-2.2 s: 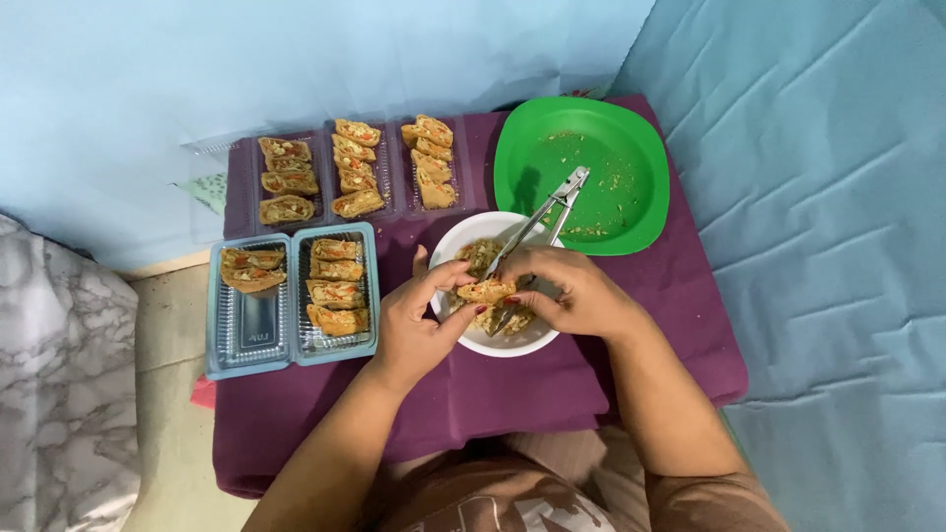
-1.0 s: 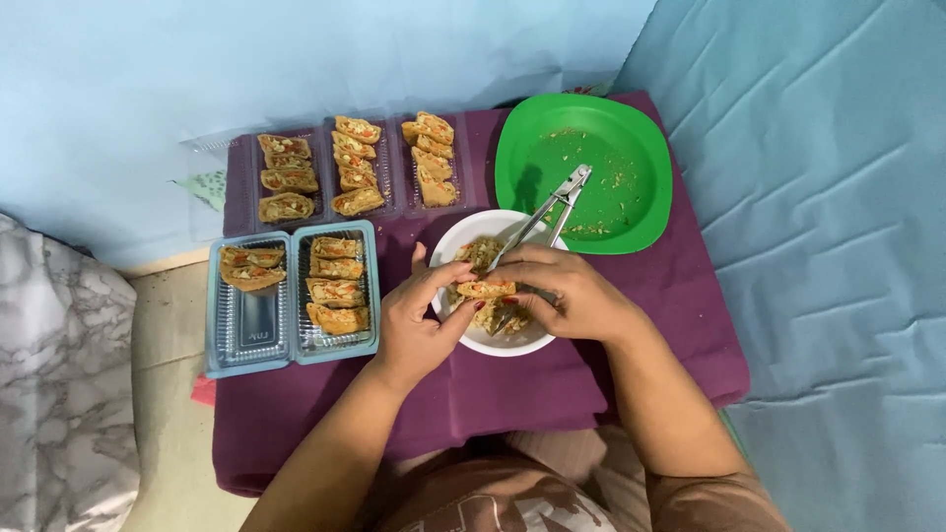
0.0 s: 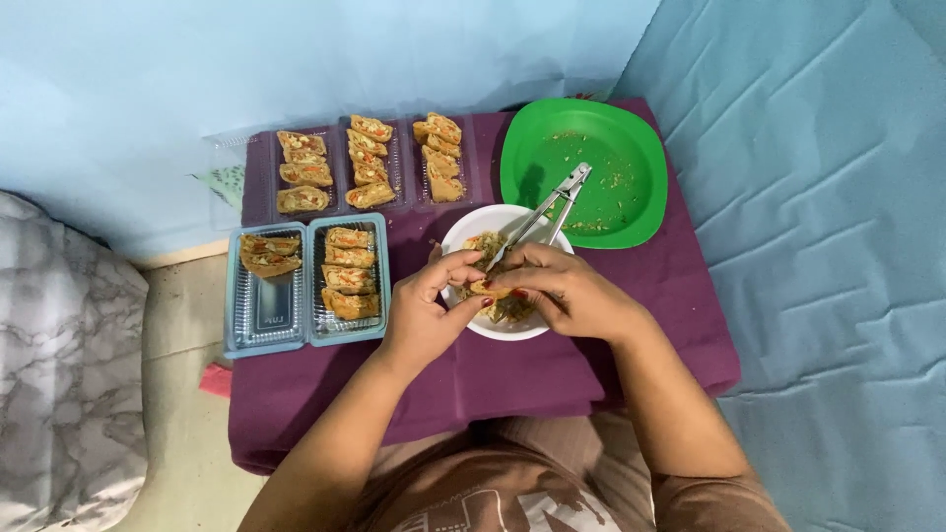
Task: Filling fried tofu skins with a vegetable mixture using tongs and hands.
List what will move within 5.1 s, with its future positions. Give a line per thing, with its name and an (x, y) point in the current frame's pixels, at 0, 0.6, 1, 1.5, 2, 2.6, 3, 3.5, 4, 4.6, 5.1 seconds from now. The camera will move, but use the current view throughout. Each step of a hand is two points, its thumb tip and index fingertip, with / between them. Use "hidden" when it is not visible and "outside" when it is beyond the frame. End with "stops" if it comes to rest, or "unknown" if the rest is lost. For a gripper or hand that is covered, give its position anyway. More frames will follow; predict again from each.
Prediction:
stuffed fried tofu skin: (488, 288) (455, 280) (275, 280) stops
metal tongs: (544, 223) (544, 223) (544, 223) (544, 223) (544, 223) (544, 223) (544, 223) (544, 223) (540, 233) (544, 242) (548, 246)
left hand: (488, 297)/(481, 256) (446, 295)/(439, 253) (263, 296)/(245, 250) (263, 301)/(250, 274) (254, 292)/(239, 255) (413, 230)/(448, 213) (452, 242)/(471, 225) (354, 186)/(346, 176) (367, 205)/(348, 187) (365, 200)/(361, 187) (356, 194)/(355, 178)
right hand: (515, 293)/(491, 288) (544, 267)/(548, 235) (552, 256)/(562, 241) (551, 258)/(559, 246) (549, 258)/(556, 250) (543, 277)/(528, 240) (524, 278)/(519, 209) (596, 157)/(639, 125) (554, 189)/(556, 175) (539, 273)/(541, 197) (539, 293)/(524, 233)

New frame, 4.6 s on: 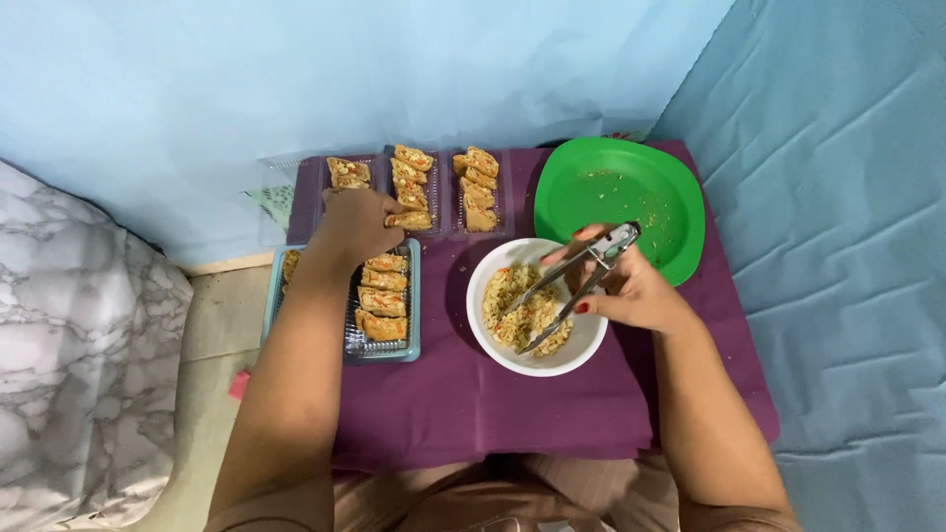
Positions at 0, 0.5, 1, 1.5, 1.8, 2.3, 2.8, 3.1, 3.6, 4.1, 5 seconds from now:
stuffed fried tofu skin: (408, 220) (402, 217) (504, 263) (513, 275) (512, 277) (516, 283) (508, 276) (513, 278) (512, 281) (513, 278) (521, 268)
metal tongs: (576, 281) (580, 285) (631, 253) (644, 244) (643, 243) (633, 249) (600, 269) (630, 263) (666, 274) (660, 281) (643, 298)
left hand: (401, 226)/(398, 213) (394, 220)/(394, 205) (489, 275)/(503, 252) (498, 292)/(507, 259) (501, 298)/(510, 258) (502, 296)/(516, 270) (490, 295)/(511, 266) (490, 287)/(511, 266) (493, 299)/(515, 260) (492, 298)/(506, 262) (499, 302)/(505, 260)
right hand: (568, 311)/(575, 236) (567, 331)/(556, 270) (603, 287)/(623, 234) (619, 276)/(649, 233) (621, 273)/(649, 229) (615, 287)/(642, 237) (561, 315)/(585, 255) (585, 300)/(610, 256) (612, 307)/(664, 267) (601, 311)/(655, 273) (573, 318)/(623, 318)

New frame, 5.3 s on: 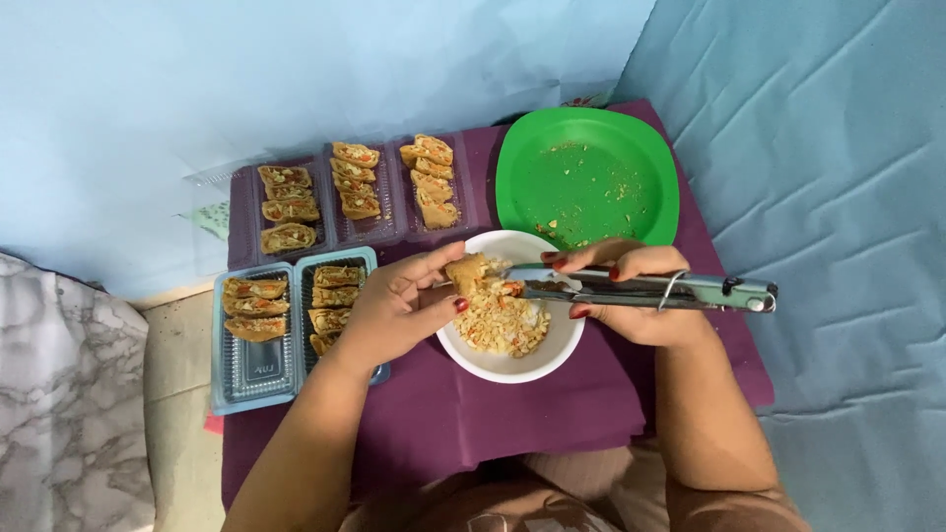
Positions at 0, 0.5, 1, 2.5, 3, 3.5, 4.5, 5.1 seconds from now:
stuffed fried tofu skin: (471, 273) (500, 274) (494, 276) (461, 276) (457, 263) stops
metal tongs: (636, 288) (623, 273) (657, 233) (666, 242) (554, 265) (545, 304) (587, 285) (579, 287)
left hand: (459, 310)/(457, 248) (471, 309)/(494, 274) (472, 312)/(494, 268) (432, 295)/(445, 241) (433, 266)/(442, 234) (428, 261)/(440, 228) (432, 264)/(445, 242) (433, 265)/(444, 243)
right hand: (567, 311)/(615, 287) (559, 301)/(592, 257) (603, 272)/(651, 209) (625, 287)/(671, 219) (510, 304)/(533, 253) (514, 345)/(523, 296) (543, 326)/(553, 279) (545, 320)/(553, 278)

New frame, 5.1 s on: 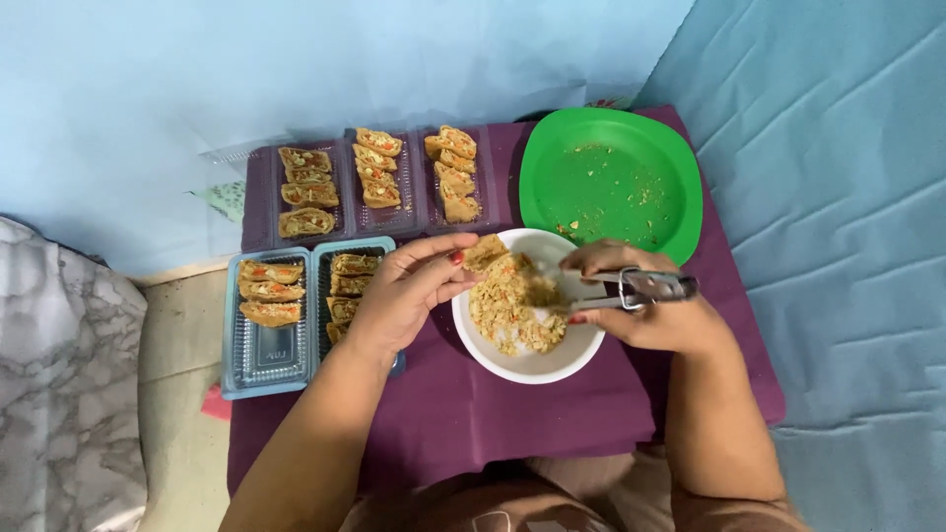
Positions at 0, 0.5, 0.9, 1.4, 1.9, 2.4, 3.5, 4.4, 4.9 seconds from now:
metal tongs: (609, 290) (606, 268) (610, 285) (621, 293) (620, 306) (618, 274) (602, 280) (603, 295) (701, 269)
left hand: (460, 259)/(471, 237) (472, 273)/(471, 236) (474, 274)/(473, 232) (475, 279)/(474, 235) (478, 279)/(477, 233) (477, 280)/(476, 237) (476, 279)/(477, 235) (476, 279)/(477, 234) (484, 296)/(487, 231)
right hand: (571, 321)/(584, 279) (567, 301)/(594, 251) (571, 321)/(586, 269) (581, 326)/(596, 290) (588, 334)/(592, 295) (575, 299)/(598, 256) (553, 316)/(575, 271) (556, 322)/(569, 296) (647, 290)/(707, 255)

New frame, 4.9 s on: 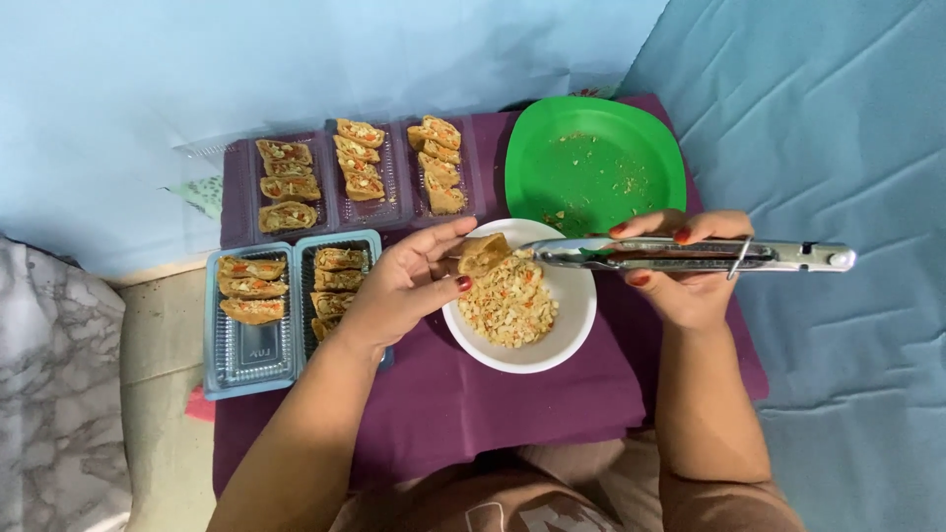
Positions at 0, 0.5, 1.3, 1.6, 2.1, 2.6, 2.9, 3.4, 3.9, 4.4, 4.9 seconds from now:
stuffed fried tofu skin: (482, 254) (485, 259) (474, 248) (482, 252) (482, 252) (481, 256) (480, 257) (484, 257) (465, 233) (473, 242) (475, 241)
metal tongs: (687, 254) (663, 256) (661, 248) (633, 263) (656, 261) (647, 276) (650, 272) (661, 273) (670, 255) (585, 288) (609, 274)
left hand: (472, 287)/(474, 221) (472, 294)/(476, 233) (455, 279)/(469, 225) (466, 291)/(475, 231) (467, 288)/(473, 224) (468, 290)/(473, 225) (470, 291)/(473, 225) (472, 292)/(476, 233) (451, 257)/(461, 214) (452, 254)/(466, 221) (459, 259)/(466, 222)
right hand: (635, 277)/(692, 240) (615, 275)/(671, 239) (617, 278)/(656, 234) (584, 287)/(601, 261) (596, 278)/(622, 258) (590, 292)/(641, 267) (600, 289)/(651, 258) (605, 285)/(659, 255) (617, 283)/(658, 233) (551, 313)/(555, 285) (561, 311)/(570, 279)

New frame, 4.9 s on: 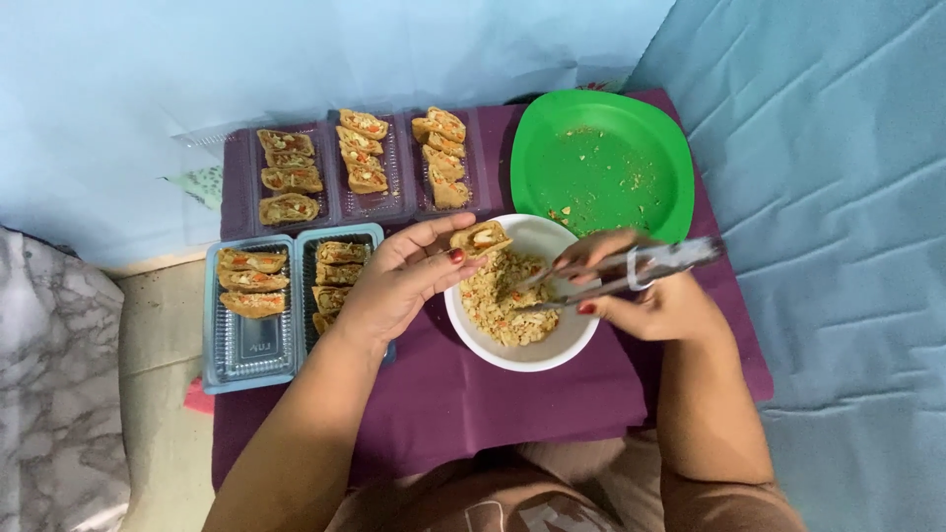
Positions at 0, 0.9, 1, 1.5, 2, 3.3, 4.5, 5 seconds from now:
metal tongs: (618, 273) (670, 237) (693, 245) (663, 263) (639, 288) (631, 273) (678, 265) (611, 296)
left hand: (464, 256)/(471, 218) (465, 264)/(469, 220) (466, 266)/(470, 219) (470, 275)/(475, 217) (476, 285)/(478, 231) (474, 278)/(482, 225) stops
right hand: (567, 310)/(578, 278) (613, 253)/(659, 226) (643, 256)/(698, 229) (621, 273)/(671, 249) (586, 299)/(630, 286) (580, 288)/(594, 273) (616, 288)/(651, 258) (559, 313)/(570, 298)

